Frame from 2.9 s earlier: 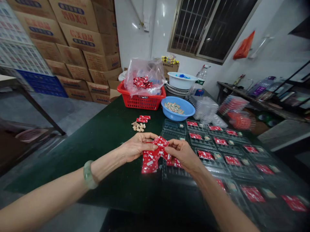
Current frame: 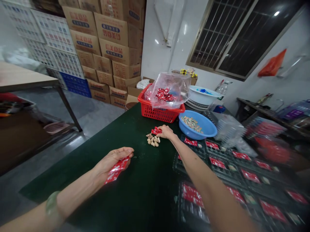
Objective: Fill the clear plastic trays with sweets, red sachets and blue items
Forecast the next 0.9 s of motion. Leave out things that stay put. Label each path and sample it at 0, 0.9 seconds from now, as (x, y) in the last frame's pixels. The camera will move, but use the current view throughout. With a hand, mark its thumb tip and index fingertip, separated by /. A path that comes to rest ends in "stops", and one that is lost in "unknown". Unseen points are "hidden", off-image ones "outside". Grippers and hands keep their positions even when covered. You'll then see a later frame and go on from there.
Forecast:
bunch of red sachets: (118, 169) (139, 165)
small pile of red sachets: (156, 131) (144, 145)
left hand: (134, 151)/(133, 150) (154, 144)/(155, 147)
right hand: (157, 135)/(158, 131) (152, 151)/(149, 144)

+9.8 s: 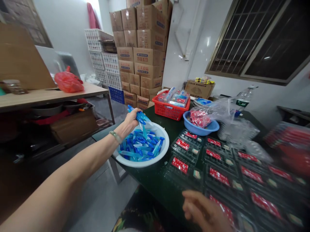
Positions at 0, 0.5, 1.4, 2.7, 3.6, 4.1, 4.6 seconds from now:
bunch of blue plastic utensils: hidden (195, 137) (218, 167) (229, 170) (216, 166) (226, 161) hidden
blue plastic utensil: hidden hidden (290, 172) (305, 183) stops
blue plastic utensil: hidden hidden hidden (245, 172) (248, 160) (266, 163) (266, 163)

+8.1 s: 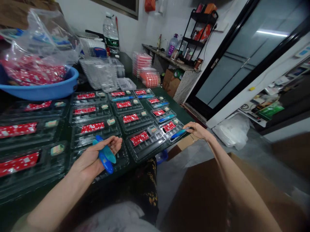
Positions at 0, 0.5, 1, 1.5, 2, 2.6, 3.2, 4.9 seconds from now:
bunch of blue plastic utensils: (105, 155) (105, 154) (92, 162) (70, 169) (79, 167) hidden hidden hidden
blue plastic utensil: (180, 133) (177, 135) (174, 138) stops
blue plastic utensil: hidden hidden (101, 174) (144, 140) (152, 148) (144, 150) stops
blue plastic utensil: hidden hidden hidden hidden hidden (94, 162) (136, 124) hidden
left hand: (111, 141)/(114, 137) (110, 139)/(114, 135) (103, 145)/(105, 141) (76, 147)/(81, 143) (84, 146)/(89, 142) (95, 138)/(102, 138) outside/(14, 144) unknown
right hand: (185, 130)/(183, 130) (185, 130)/(181, 125) (97, 168)/(104, 175) (154, 136)/(153, 137) (162, 141)/(160, 141) (112, 164)/(115, 163) (145, 125)/(146, 123) unknown

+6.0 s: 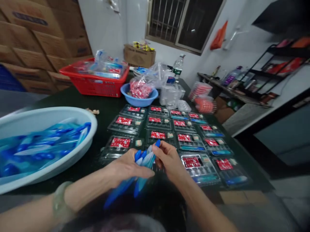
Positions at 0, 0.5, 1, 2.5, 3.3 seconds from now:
bunch of blue plastic utensils: (133, 174) (142, 156) (150, 152) (141, 153) (113, 158)
blue plastic utensil: (154, 152) (191, 125) (184, 129) (178, 126) hidden
blue plastic utensil: hidden hidden hidden (151, 148) (154, 115)
left hand: (154, 172)/(153, 167) (152, 145)/(153, 141) (159, 140)/(158, 136) (150, 140)/(147, 137) (118, 137)/(119, 137)
right hand: (153, 147)/(152, 150) (197, 129)/(197, 129) (191, 129)/(190, 128) (150, 149)/(148, 149) (160, 114)/(160, 113)

